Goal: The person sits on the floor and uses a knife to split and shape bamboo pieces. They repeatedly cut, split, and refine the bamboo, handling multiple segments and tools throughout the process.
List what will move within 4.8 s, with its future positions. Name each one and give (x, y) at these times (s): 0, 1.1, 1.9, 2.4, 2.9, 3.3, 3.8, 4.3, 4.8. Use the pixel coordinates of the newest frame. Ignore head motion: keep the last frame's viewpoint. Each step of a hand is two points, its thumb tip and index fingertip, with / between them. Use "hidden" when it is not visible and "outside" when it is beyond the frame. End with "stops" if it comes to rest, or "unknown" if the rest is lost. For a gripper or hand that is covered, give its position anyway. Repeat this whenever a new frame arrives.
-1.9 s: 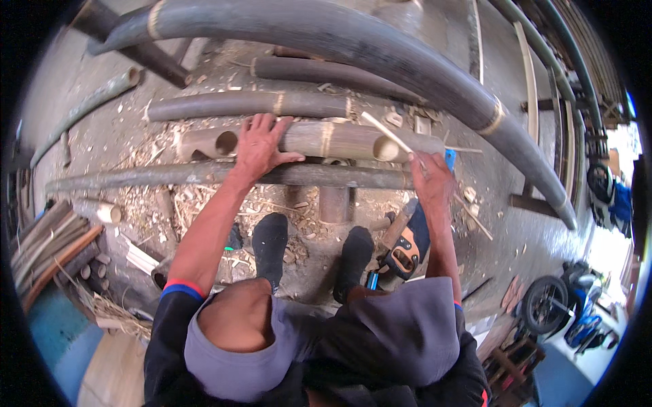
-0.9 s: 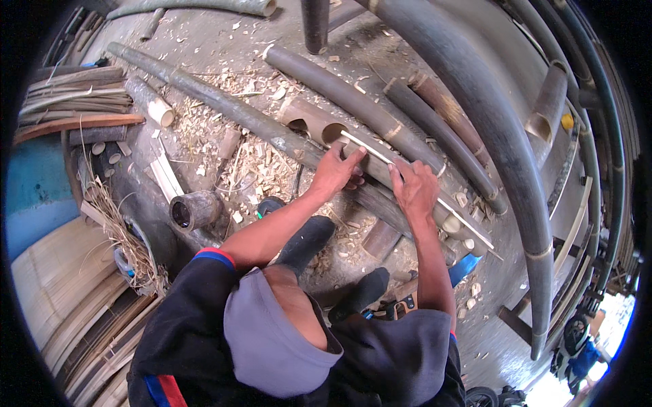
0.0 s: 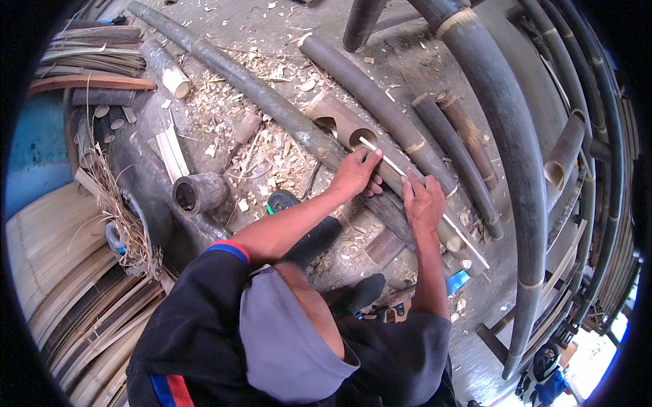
thin pale bamboo strip: (426, 195) (424, 194) (426, 199) (430, 205) (430, 207) (431, 207) (431, 206) (429, 207) (408, 225)
tan bamboo tube with round holes: (392, 168) (397, 166) (400, 179) (400, 182) (396, 178) (397, 177) (397, 176) (397, 177) (427, 180)
left hand: (380, 151)/(379, 162) (382, 152)/(384, 162) (374, 147)/(373, 157) (371, 142)/(364, 149) (368, 140)/(360, 146) (367, 139)/(359, 144) (368, 139)/(360, 144) (366, 139)/(359, 145) (408, 216)/(409, 190)
right hand: (405, 182)/(410, 171) (408, 183)/(411, 172) (417, 199)/(429, 188) (457, 251)/(464, 244) (456, 247)/(463, 241) (455, 247)/(462, 242) (459, 246)/(463, 241) (458, 246)/(461, 243) (428, 269)/(431, 266)

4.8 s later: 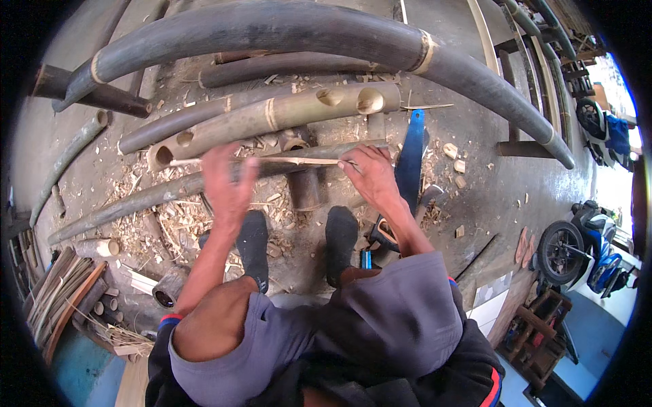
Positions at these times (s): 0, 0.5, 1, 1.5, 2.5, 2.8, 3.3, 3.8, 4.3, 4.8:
thin pale bamboo strip: (280, 160) (265, 176) (272, 191) (264, 202) (243, 201) (242, 191) (230, 168) (212, 152) (215, 166) (218, 183)
tan bamboo tube with round holes: (270, 115) (270, 115) (270, 115) (270, 115) (220, 124) (204, 132) stops
blue-bladed hand saw: (407, 175) (407, 175) (407, 175) (407, 175) (407, 175) (407, 175) (421, 186) (400, 201) (283, 186) (325, 156)
left hand: (252, 161)/(234, 145) (308, 176)/(300, 169) (311, 190)/(304, 184) (316, 200)/(307, 196) (275, 188)/(268, 188) (268, 181)/(260, 180) (260, 148)/(252, 147) (240, 125)/(237, 136) (248, 129)/(247, 139) (251, 151)/(245, 158)
right hand: (344, 166)/(346, 161) (322, 172)/(324, 166) (323, 187)/(326, 181) (326, 199)/(326, 192) (309, 116)/(320, 100) (355, 178)/(371, 160) (372, 242)/(380, 219) (388, 249)/(402, 218) (335, 227)/(334, 191) (370, 223)/(372, 186)

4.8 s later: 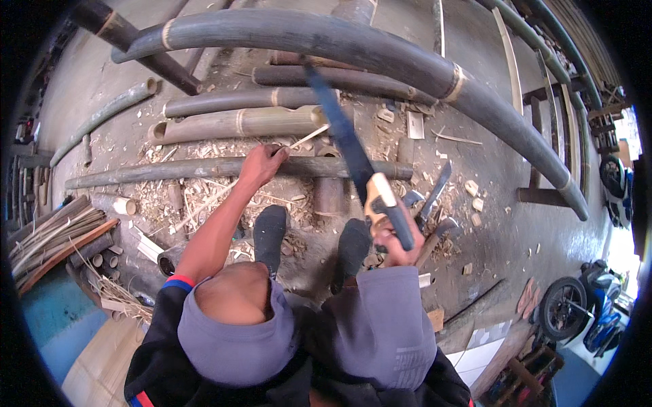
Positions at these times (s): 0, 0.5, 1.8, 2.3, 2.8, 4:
thin pale bamboo strip: (250, 172) (276, 191) (256, 200) (255, 199) (262, 154) (375, 84)
blue-bladed hand saw: (357, 158) (460, 204) (459, 211) stops
long knife with black handle: (434, 196) (434, 196) (317, 155) (274, 169) (299, 115) (455, 69)
left hand: (287, 149)/(279, 155) (312, 183)/(299, 178) (274, 184)/(264, 189) (276, 175)/(265, 181) (285, 147)/(269, 144) (436, 85)/(415, 75)
right hand: (384, 236)/(392, 201) (436, 243)/(456, 228) (339, 209)/(346, 200) (311, 204)/(319, 195) (328, 184)/(340, 165) (435, 128)/(443, 128)

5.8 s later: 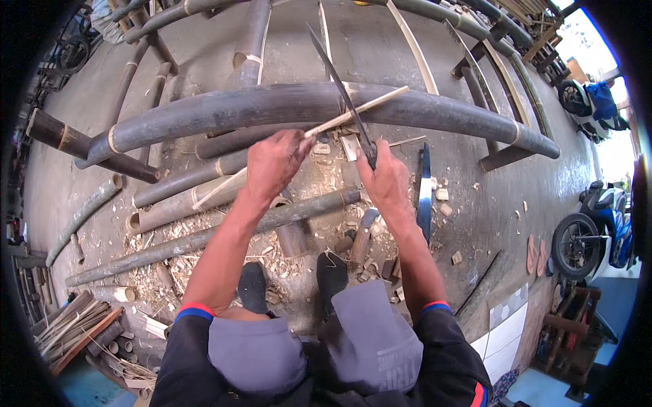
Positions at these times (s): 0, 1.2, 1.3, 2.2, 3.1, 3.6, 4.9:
thin pale bamboo strip: (293, 140) (262, 244) (256, 248) (337, 181) (345, 178) (320, 174) (285, 209)
tan bamboo tube with round holes: (194, 201) (194, 201) (194, 201) (193, 194) (158, 210) stops
long knife with black handle: (347, 102) (404, 239) (390, 235) (361, 242) stops
left hand: (310, 139)/(299, 137) (284, 250)/(281, 243) (287, 250)/(282, 243) (257, 192)/(256, 156) (224, 225)/(214, 196) (244, 237)/(234, 216) (234, 234)/(221, 212)
right hand: (360, 156)/(374, 151) (400, 266)/(411, 259) (394, 262)/(407, 252) (378, 231)/(379, 228) (384, 234)/(386, 232) (385, 216)/(386, 211) (359, 212)/(360, 205)

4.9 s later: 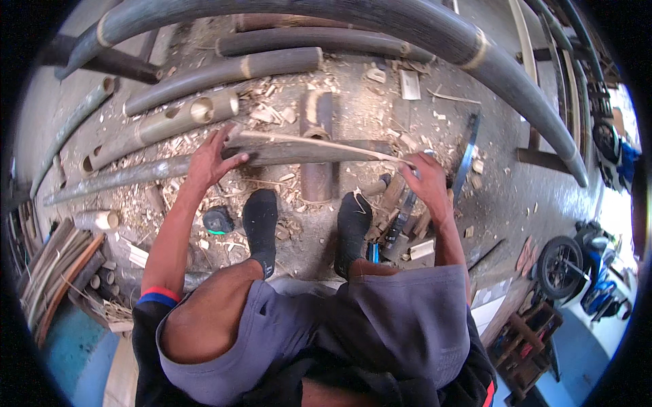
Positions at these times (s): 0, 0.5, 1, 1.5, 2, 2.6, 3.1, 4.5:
thin pale bamboo strip: (326, 143) (326, 142) (325, 143) (276, 151) (390, 94) (452, 176) stops
long grey-green bamboo pole: (209, 161) (208, 162) (210, 162) (196, 159) (206, 161) (198, 164) (228, 152) (199, 171)
dark bamboo segment: (324, 40) (324, 40) (324, 40) (324, 40) (324, 40) (324, 40) (328, 32) (245, 68)
left hand: (248, 159)/(234, 130) (248, 151)/(247, 146) (254, 156)/(250, 145) (276, 166)/(268, 142) (285, 165)/(277, 132) (281, 169)/(283, 138) (304, 166)/(303, 138) (298, 172)/(295, 146)
right hand: (402, 165)/(405, 158) (383, 148)/(383, 139) (390, 147)/(388, 140) (394, 144)/(391, 139) (442, 176)/(442, 174) (442, 237)/(453, 235) (428, 65)/(435, 51) (327, 40)/(335, 20)

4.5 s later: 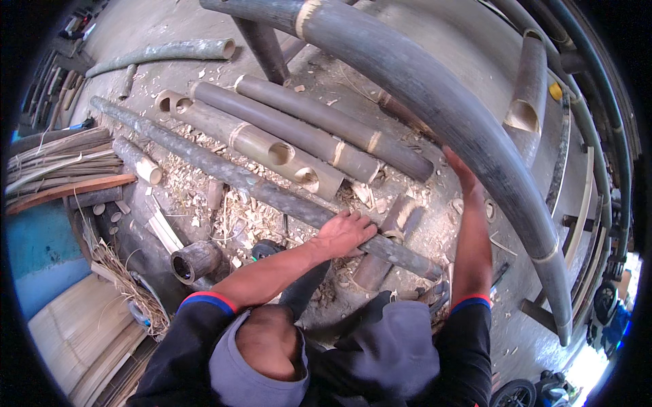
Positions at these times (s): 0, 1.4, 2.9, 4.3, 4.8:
long grey-green bamboo pole: (260, 188) (287, 199) (338, 221) (310, 197) (311, 199)
blue-bladed hand saw: (499, 275) (499, 275) (476, 320) (468, 332) (472, 319)
short reddish-brown bamboo segment: (413, 117) (320, 123) stops
short notched bamboo support block: (388, 244) (380, 239) (399, 234) stops
left hand: (358, 253)/(368, 230) (358, 251)/(363, 219) (386, 239)/(404, 217) (435, 241)/(424, 226) (429, 248)/(421, 228)
right hand: (437, 151)/(452, 135) (350, 287)/(375, 278) (427, 330)/(436, 333) (408, 346)/(426, 332) (408, 337)/(429, 323)

